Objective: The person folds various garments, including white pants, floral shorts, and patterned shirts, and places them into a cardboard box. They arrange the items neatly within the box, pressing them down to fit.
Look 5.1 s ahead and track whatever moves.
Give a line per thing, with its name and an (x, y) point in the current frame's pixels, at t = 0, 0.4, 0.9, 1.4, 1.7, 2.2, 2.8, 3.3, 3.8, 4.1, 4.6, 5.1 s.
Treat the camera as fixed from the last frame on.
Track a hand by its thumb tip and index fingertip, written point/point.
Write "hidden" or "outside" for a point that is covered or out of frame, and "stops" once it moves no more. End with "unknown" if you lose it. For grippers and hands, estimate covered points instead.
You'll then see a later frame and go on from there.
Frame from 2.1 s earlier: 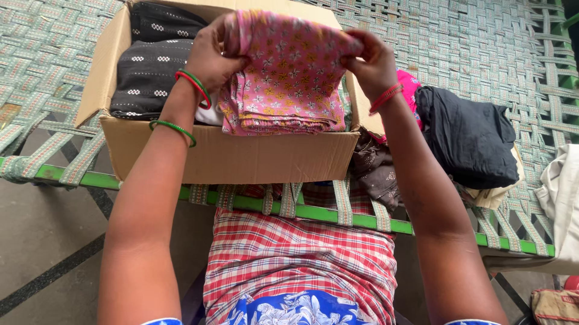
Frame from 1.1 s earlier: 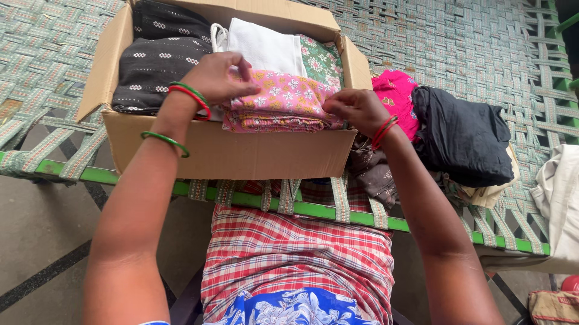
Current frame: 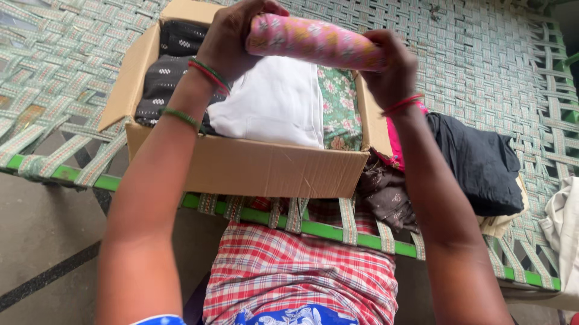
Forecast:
pink floral garment: (317, 42) (284, 46) (279, 43) (285, 48) (282, 48) (280, 58) (274, 58) (272, 63) (273, 60) (275, 63) (280, 69) (278, 62)
left hand: (278, 42)/(279, 15) (245, 31)/(253, 27) (237, 23)/(247, 21) (297, 57)/(294, 35) (288, 58)/(287, 42) (286, 60)/(277, 59) (286, 72)/(262, 45) (283, 72)/(256, 45) (281, 69)/(255, 45) (282, 67)/(255, 51) (283, 59)/(255, 62) (291, 77)/(277, 49)
right hand: (353, 62)/(366, 45) (319, 60)/(320, 57) (321, 77)/(305, 47) (326, 87)/(306, 55) (295, 62)/(295, 38) (297, 64)/(294, 56) (292, 69)/(296, 54) (300, 85)/(314, 62) (299, 89)/(297, 64) (296, 81)/(290, 62) (294, 84)/(293, 63) (293, 82)/(297, 58)

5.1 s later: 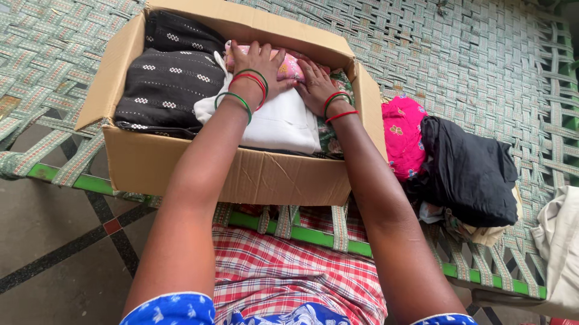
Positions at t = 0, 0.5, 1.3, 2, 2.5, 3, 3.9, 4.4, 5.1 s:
left hand: (293, 81)/(280, 50) (284, 141)/(288, 72) (296, 135)/(291, 77) (298, 131)/(291, 77) (297, 132)/(289, 79) (296, 133)/(288, 77) (292, 130)/(282, 74) (252, 145)/(236, 93) (241, 137)/(195, 83)
right hand: (295, 85)/(300, 60) (296, 115)/(307, 75) (298, 159)/(307, 91) (314, 84)/(337, 74) (313, 88)/(334, 86) (341, 145)/(345, 135) (285, 140)/(287, 82) (285, 149)/(289, 93) (285, 155)/(291, 95)

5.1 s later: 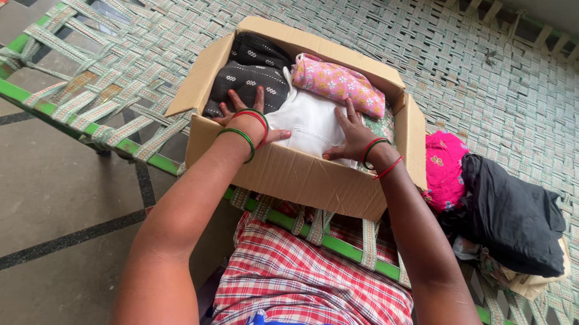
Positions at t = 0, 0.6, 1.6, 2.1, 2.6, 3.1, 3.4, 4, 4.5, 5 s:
left hand: (290, 137)/(258, 86) (277, 138)/(251, 84) (286, 111)/(246, 71) (296, 93)/(264, 52) (301, 79)/(264, 60) (296, 81)/(279, 59) (285, 83)/(282, 73) (286, 74)/(269, 54) (288, 81)/(263, 60) (290, 80)/(291, 70)
right hand: (326, 161)/(339, 108) (324, 156)/(315, 119) (300, 153)/(283, 147) (304, 156)/(282, 149) (304, 155)/(282, 148) (299, 154)/(280, 149) stops

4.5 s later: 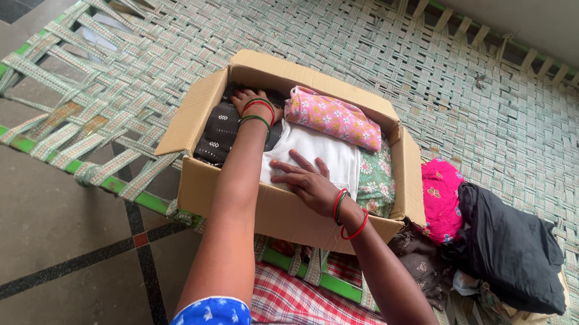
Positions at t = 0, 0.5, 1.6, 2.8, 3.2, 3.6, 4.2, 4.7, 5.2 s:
pink floral garment: (334, 118) (334, 118) (338, 117) (334, 107) (341, 111) (348, 113) (347, 112) (349, 111) (341, 121)
left hand: (279, 108)/(255, 88) (282, 108)/(283, 98) (304, 83)/(302, 79) (341, 123)/(345, 101) (358, 134)/(366, 118) (339, 135)/(347, 103) (354, 139)/(352, 106) (351, 128)/(351, 108) (335, 115)/(321, 98)
right hand: (290, 187)/(272, 182) (288, 187)/(272, 181) (290, 185)/(273, 180) (371, 159)/(372, 146) (369, 141)/(374, 111) (376, 139)/(373, 113) (386, 130)/(378, 109) (364, 118)/(362, 96) (356, 123)/(368, 114)

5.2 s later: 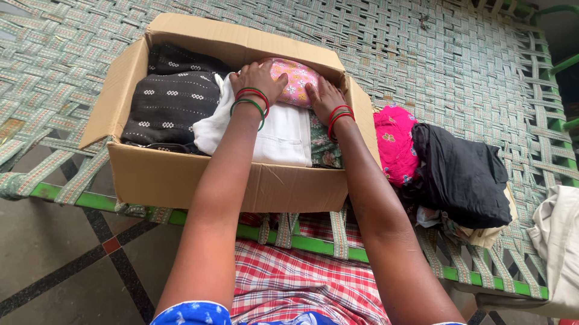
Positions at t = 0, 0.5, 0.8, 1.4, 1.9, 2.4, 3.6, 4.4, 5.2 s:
pink floral garment: (291, 82) (293, 82) (288, 80) (301, 74) stops
magenta embroidered garment: (396, 143) (396, 143) (396, 143) (396, 143) (396, 143) (396, 143) (396, 143) (426, 129) (406, 130)
cardboard box: (232, 119) (232, 119) (232, 119) (232, 119) (232, 119) (263, 135) (264, 121) stops
left hand: (285, 78)/(269, 62) (284, 75)/(266, 60) (283, 76)/(268, 55) (286, 80)/(277, 57) (298, 127)/(282, 85) (362, 157)/(358, 124) (365, 154)/(358, 146) (368, 157)/(361, 146) (368, 156)/(365, 138)
right hand: (308, 84)/(320, 73) (312, 86)/(329, 77) (313, 87)/(328, 80) (303, 122)/(319, 89) (304, 145)/(315, 111) (353, 166)/(361, 146) (378, 162)/(396, 139) (427, 139)/(425, 131) (403, 141)/(409, 132)

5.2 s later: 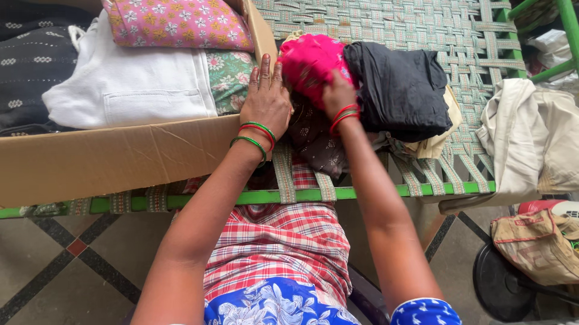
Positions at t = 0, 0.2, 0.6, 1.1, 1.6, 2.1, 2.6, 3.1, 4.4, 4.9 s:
brown patterned garment: (317, 140) (317, 140) (325, 141) (323, 137) (375, 158) (384, 150) (405, 159) (375, 137) (334, 99) (301, 80)
left hand: (287, 105)/(280, 85) (288, 105)/(281, 83) (288, 110)/(285, 91) (307, 136)/(321, 101) (335, 115)/(338, 93) (332, 119)/(344, 94) (349, 133)/(354, 97) (320, 120)/(326, 103) (294, 60)/(292, 55) (237, 48)/(245, 41)
right hand: (331, 81)/(334, 69) (314, 123)/(325, 107) (310, 153)/(313, 132) (339, 127)/(332, 117) (371, 131)/(363, 97) (380, 121)/(365, 94) (379, 126)/(364, 101) (389, 125)/(381, 100) (314, 126)/(317, 106) (306, 128)/(296, 98)

